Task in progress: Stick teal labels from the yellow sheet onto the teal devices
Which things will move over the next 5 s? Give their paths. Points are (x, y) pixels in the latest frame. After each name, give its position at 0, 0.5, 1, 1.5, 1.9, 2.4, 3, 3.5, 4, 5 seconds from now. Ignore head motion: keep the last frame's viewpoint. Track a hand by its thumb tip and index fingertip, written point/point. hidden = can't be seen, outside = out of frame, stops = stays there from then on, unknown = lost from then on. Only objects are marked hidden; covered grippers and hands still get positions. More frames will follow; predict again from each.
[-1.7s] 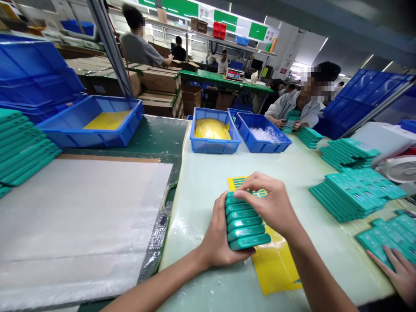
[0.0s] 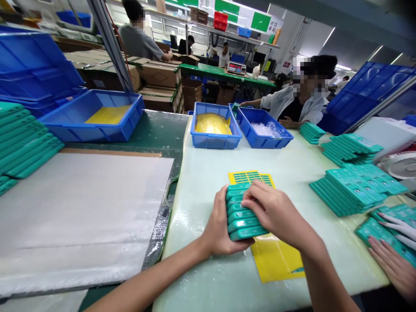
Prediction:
right hand: (246, 197)/(248, 205) (254, 194)/(257, 204) (232, 193)/(235, 200) (237, 206)/(240, 217) (278, 183)/(281, 192) (257, 193)/(255, 201) (270, 199)/(268, 206) (265, 202)/(266, 211) (271, 196)/(274, 206) (257, 220)/(260, 229)

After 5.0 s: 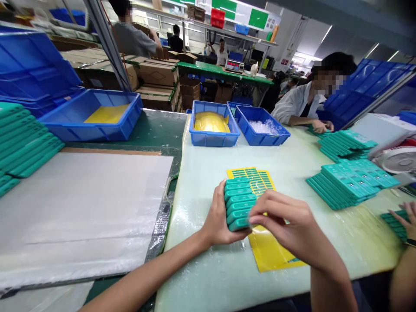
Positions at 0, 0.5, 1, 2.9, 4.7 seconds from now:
stack of teal devices: hidden hidden hidden outside (54, 201)
left hand: (251, 233)/(225, 181) (248, 233)/(223, 182) (243, 229)/(221, 183) (224, 176)/(227, 174) (46, 228)/(4, 211)
right hand: (254, 212)/(256, 220) (274, 148)/(274, 152) (260, 133)/(257, 124) unknown

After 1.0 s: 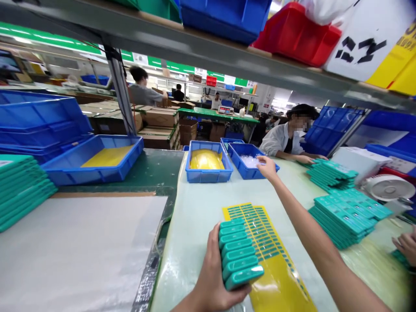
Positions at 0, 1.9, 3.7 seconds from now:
stack of teal devices: hidden outside (40, 261)
left hand: (246, 285)/(219, 225) (222, 216)/(225, 213) (11, 300)/outside

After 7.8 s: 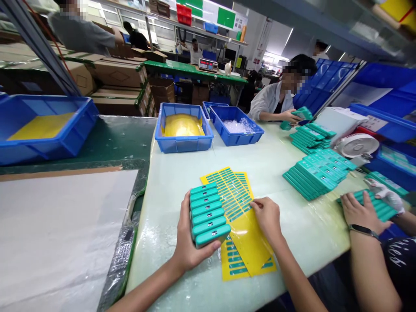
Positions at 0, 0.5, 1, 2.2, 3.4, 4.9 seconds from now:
yellow sheet of teal labels: (239, 217) (240, 216) (242, 223) (230, 238) stops
teal label strip: hidden hidden (252, 206) (212, 240) (207, 243) hidden
left hand: (219, 241)/(190, 192) (219, 241)/(190, 193) (221, 245)/(191, 193) (230, 246)/(193, 193) stops
right hand: (253, 203)/(251, 202) (251, 204)/(250, 205) (256, 204)/(262, 207) (224, 228)/(230, 232) (214, 227)/(212, 227) (213, 223)/(214, 207)

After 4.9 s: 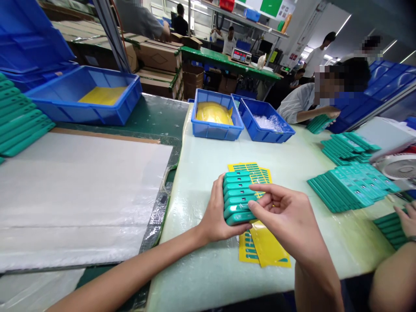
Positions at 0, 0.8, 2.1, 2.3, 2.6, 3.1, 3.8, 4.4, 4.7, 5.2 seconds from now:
teal label strip: hidden hidden hidden hidden hidden hidden hidden (271, 229) (266, 233) (263, 232)
left hand: (252, 229)/(225, 174) (251, 228)/(225, 174) (248, 225)/(224, 173) (248, 223)/(224, 172) (246, 222)/(223, 173) (247, 221)/(224, 172) (246, 222)/(223, 173) (249, 226)/(223, 174) stops
right hand: (249, 201)/(245, 189) (250, 192)/(251, 178) (257, 206)/(255, 208) (256, 206)/(257, 207) (255, 205)/(257, 205) (255, 206)/(254, 208) (254, 204)/(254, 200) (254, 190)/(257, 196) (248, 191)/(251, 201) (248, 192)/(248, 203)

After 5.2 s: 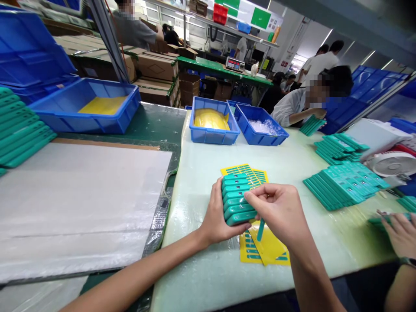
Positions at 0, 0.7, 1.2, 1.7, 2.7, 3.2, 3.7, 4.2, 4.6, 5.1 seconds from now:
teal label strip: (261, 230) (245, 191) (237, 194) (236, 194) hidden hidden hidden hidden hidden hidden
right hand: (246, 193)/(246, 203) (249, 184)/(250, 178) (241, 187)/(238, 180) (242, 186)/(237, 180) (241, 185)/(243, 192) (277, 183)/(271, 182) (261, 196)/(262, 196) (260, 195)/(263, 192) stops

